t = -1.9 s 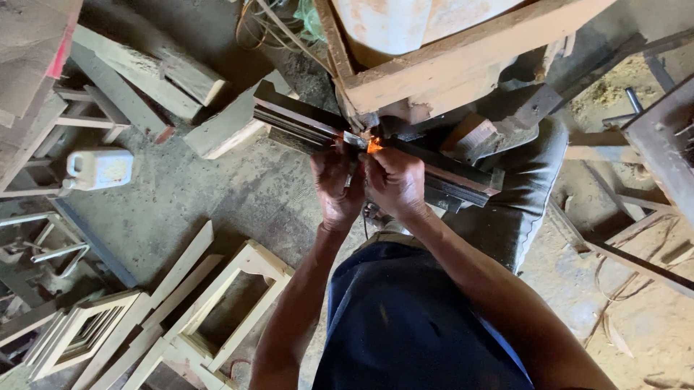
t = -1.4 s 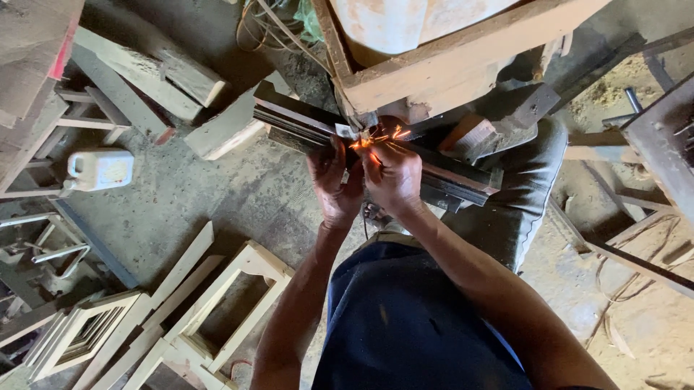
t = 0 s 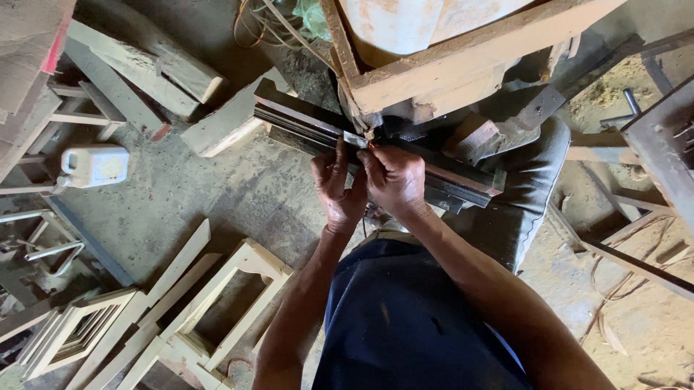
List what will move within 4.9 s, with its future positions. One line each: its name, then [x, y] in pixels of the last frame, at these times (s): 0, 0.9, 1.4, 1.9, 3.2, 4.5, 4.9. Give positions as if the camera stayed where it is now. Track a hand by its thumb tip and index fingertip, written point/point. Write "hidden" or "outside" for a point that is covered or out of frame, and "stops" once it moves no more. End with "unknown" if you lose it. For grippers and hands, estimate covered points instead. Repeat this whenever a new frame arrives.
small flat steel cutter blade: [354, 145] [358, 148] [359, 149] [363, 152] stops
left hand: [361, 159]/[340, 140] [363, 161]/[346, 142] [362, 164]/[350, 145] [368, 167]/[354, 148] [366, 168]/[352, 147] [367, 167]/[363, 155] [369, 168]/[360, 149]
right hand: [365, 150]/[369, 165] [368, 155]/[373, 171] [371, 158]/[375, 169] stops

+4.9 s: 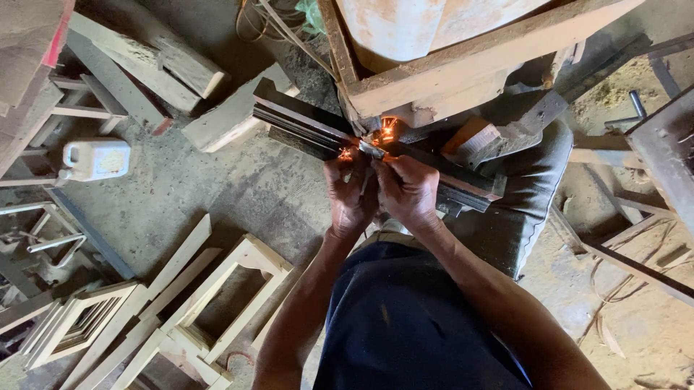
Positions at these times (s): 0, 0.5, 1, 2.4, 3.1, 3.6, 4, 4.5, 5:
small flat steel cutter blade: [370, 154] [369, 152] [368, 152] [365, 149] [371, 289] [419, 345] [438, 350] outside outside
left hand: [374, 168]/[365, 149] [374, 168]/[363, 148] [375, 166]/[360, 143] [371, 165]/[358, 145] [349, 306]/[372, 287] [382, 364]/[404, 340] outside/[431, 366] outside outside
right hand: [379, 162]/[383, 173] [379, 161]/[381, 172] [376, 161]/[382, 172] [380, 155]/[382, 171] [378, 325]/[399, 304] [413, 354]/[444, 354] [423, 349]/[451, 337] outside/[429, 362] outside/[429, 349]

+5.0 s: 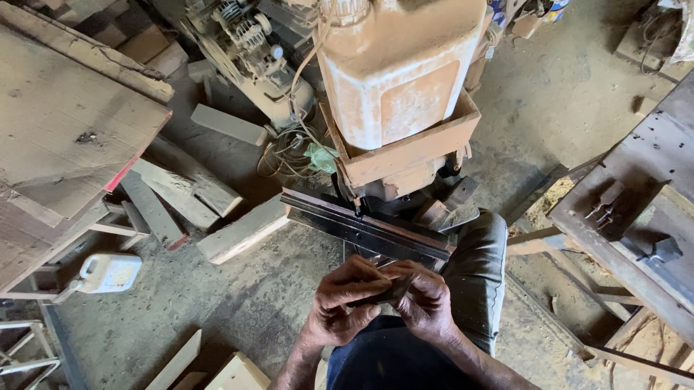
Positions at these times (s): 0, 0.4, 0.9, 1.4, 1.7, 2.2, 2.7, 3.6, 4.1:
small flat steel cutter blade: [388, 292] [393, 295] [388, 281] [359, 236] [357, 231] stops
left hand: [377, 308]/[386, 285] [384, 312]/[386, 288] [386, 297]/[377, 261] [356, 246]/[346, 228] [356, 241]/[344, 223] [356, 239]/[351, 227] stops
right hand: [393, 299]/[381, 278] [396, 304]/[381, 277] [391, 294]/[385, 296] [368, 242]/[380, 256] [366, 237]/[372, 249] [360, 233]/[363, 240] stops

